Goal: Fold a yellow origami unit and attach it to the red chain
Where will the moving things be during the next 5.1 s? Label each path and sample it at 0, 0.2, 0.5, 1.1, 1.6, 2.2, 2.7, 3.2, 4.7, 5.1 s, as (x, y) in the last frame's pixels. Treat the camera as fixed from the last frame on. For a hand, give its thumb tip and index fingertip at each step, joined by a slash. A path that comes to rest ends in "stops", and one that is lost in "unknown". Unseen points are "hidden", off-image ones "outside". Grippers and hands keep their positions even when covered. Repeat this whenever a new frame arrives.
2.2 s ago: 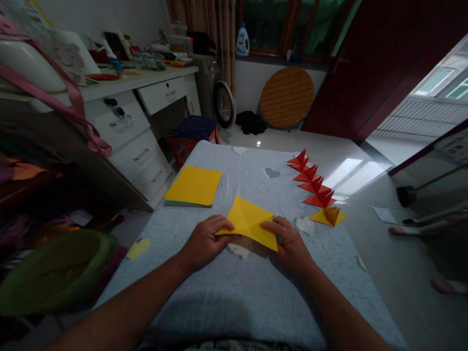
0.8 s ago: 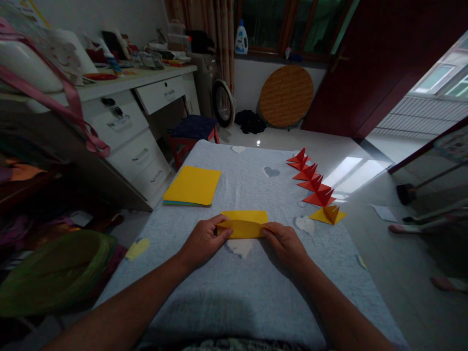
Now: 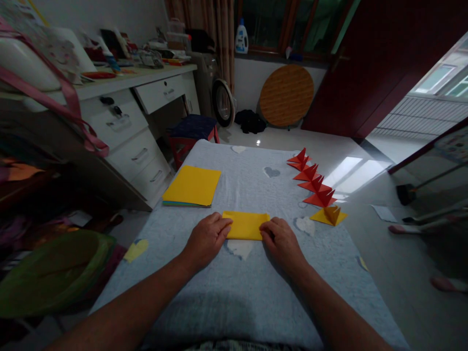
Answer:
left hand: (229, 226)/(233, 223) (231, 229)/(235, 221) (229, 227)/(233, 224) (228, 225)/(233, 222) (226, 226)/(231, 219) (226, 226)/(231, 218) (227, 226)/(233, 220) (233, 241)/(240, 230) (239, 253)/(244, 232) (237, 251)/(241, 226)
right hand: (265, 232)/(260, 232) (265, 231)/(260, 233) (265, 231)/(261, 231) (266, 229)/(262, 229) (266, 229)/(262, 228) (266, 229)/(262, 229) (266, 230)/(262, 228) (266, 229)/(261, 228) (260, 236)/(254, 236) (256, 243)/(246, 232)

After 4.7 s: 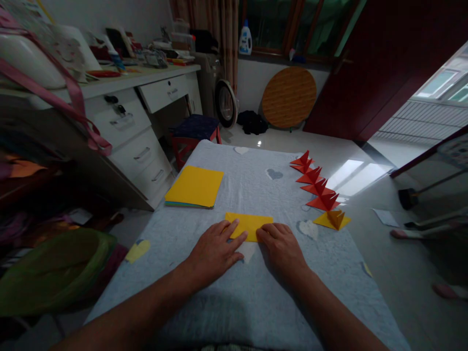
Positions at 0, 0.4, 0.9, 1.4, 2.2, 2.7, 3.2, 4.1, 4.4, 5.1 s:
left hand: (240, 255)/(246, 234) (238, 254)/(243, 228) (230, 263)/(238, 239) (224, 261)/(226, 241) (221, 254)/(221, 243) (237, 241)/(246, 213) (241, 232)/(248, 231) (232, 242)/(237, 242) (227, 234)/(236, 228) (233, 241)/(234, 243)
right hand: (262, 238)/(256, 239) (258, 246)/(248, 234) (239, 266)/(238, 236) (246, 268)/(247, 239) (281, 256)/(282, 251) (273, 224)/(270, 215) (266, 240)/(262, 226) (272, 237)/(265, 216) (269, 241)/(255, 237) (269, 238)/(260, 238)

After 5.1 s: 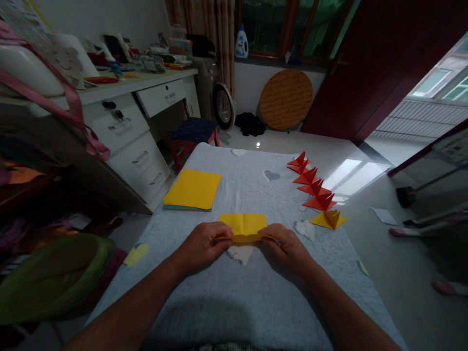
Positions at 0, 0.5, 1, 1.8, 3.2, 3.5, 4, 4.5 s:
left hand: (231, 242)/(232, 245) (234, 254)/(238, 249) (232, 245)/(233, 247) (228, 229)/(231, 230) (227, 229)/(231, 225) stops
right hand: (266, 239)/(257, 239) (263, 250)/(256, 245) (262, 260)/(250, 255) (267, 235)/(265, 231) (268, 235)/(264, 237) stops

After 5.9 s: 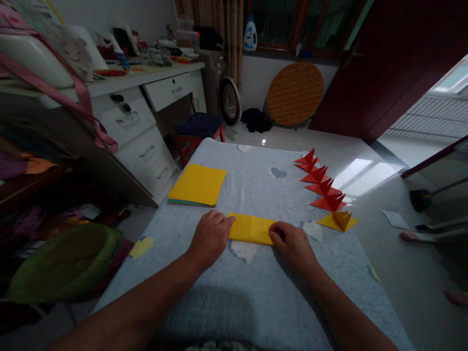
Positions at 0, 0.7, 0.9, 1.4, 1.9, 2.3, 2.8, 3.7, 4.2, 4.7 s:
left hand: (231, 225)/(234, 220) (229, 226)/(234, 220) (230, 225)/(234, 221) (237, 235)/(241, 231) (250, 266)/(255, 232) (250, 264)/(254, 232) (250, 263)/(252, 231) (247, 277)/(251, 235) (229, 274)/(232, 239) (227, 271)/(226, 242)
right hand: (273, 233)/(269, 235) (273, 233)/(269, 235) (274, 234)/(269, 234) (273, 233)/(267, 234) (272, 233)/(267, 234) (270, 234)/(266, 239) (273, 233)/(268, 232) (267, 251)/(252, 233) (254, 257)/(237, 239) (277, 262)/(260, 242)

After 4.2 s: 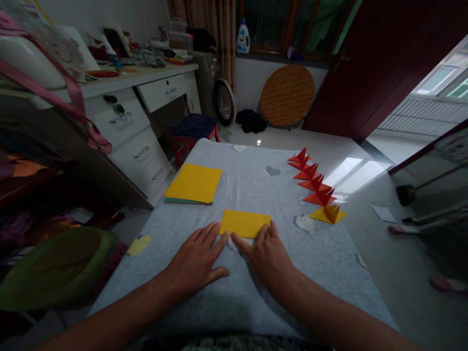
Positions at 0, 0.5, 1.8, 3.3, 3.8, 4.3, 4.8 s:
left hand: (226, 269)/(228, 236) (224, 266)/(223, 238) (239, 231)/(241, 209) (242, 243)/(244, 248) (250, 246)/(246, 250) (248, 244)/(244, 247) (246, 236)/(240, 244)
right hand: (250, 251)/(234, 235) (272, 255)/(255, 237) (273, 223)/(270, 221) (272, 239)/(261, 235) (273, 229)/(258, 213) (269, 234)/(262, 235) (275, 238)/(269, 237)

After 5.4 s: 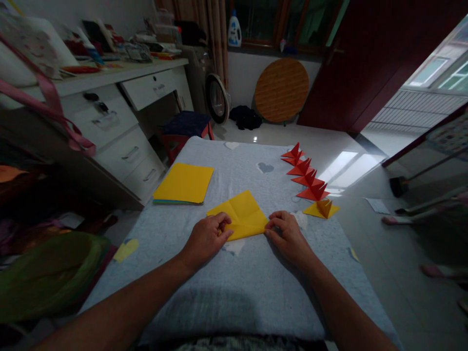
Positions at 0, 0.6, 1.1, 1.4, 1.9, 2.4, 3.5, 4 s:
right hand: (268, 230)/(266, 231) (271, 226)/(265, 229) (270, 225)/(267, 227) (271, 224)/(268, 226) (271, 224)/(269, 226) (274, 222)/(271, 225) stops

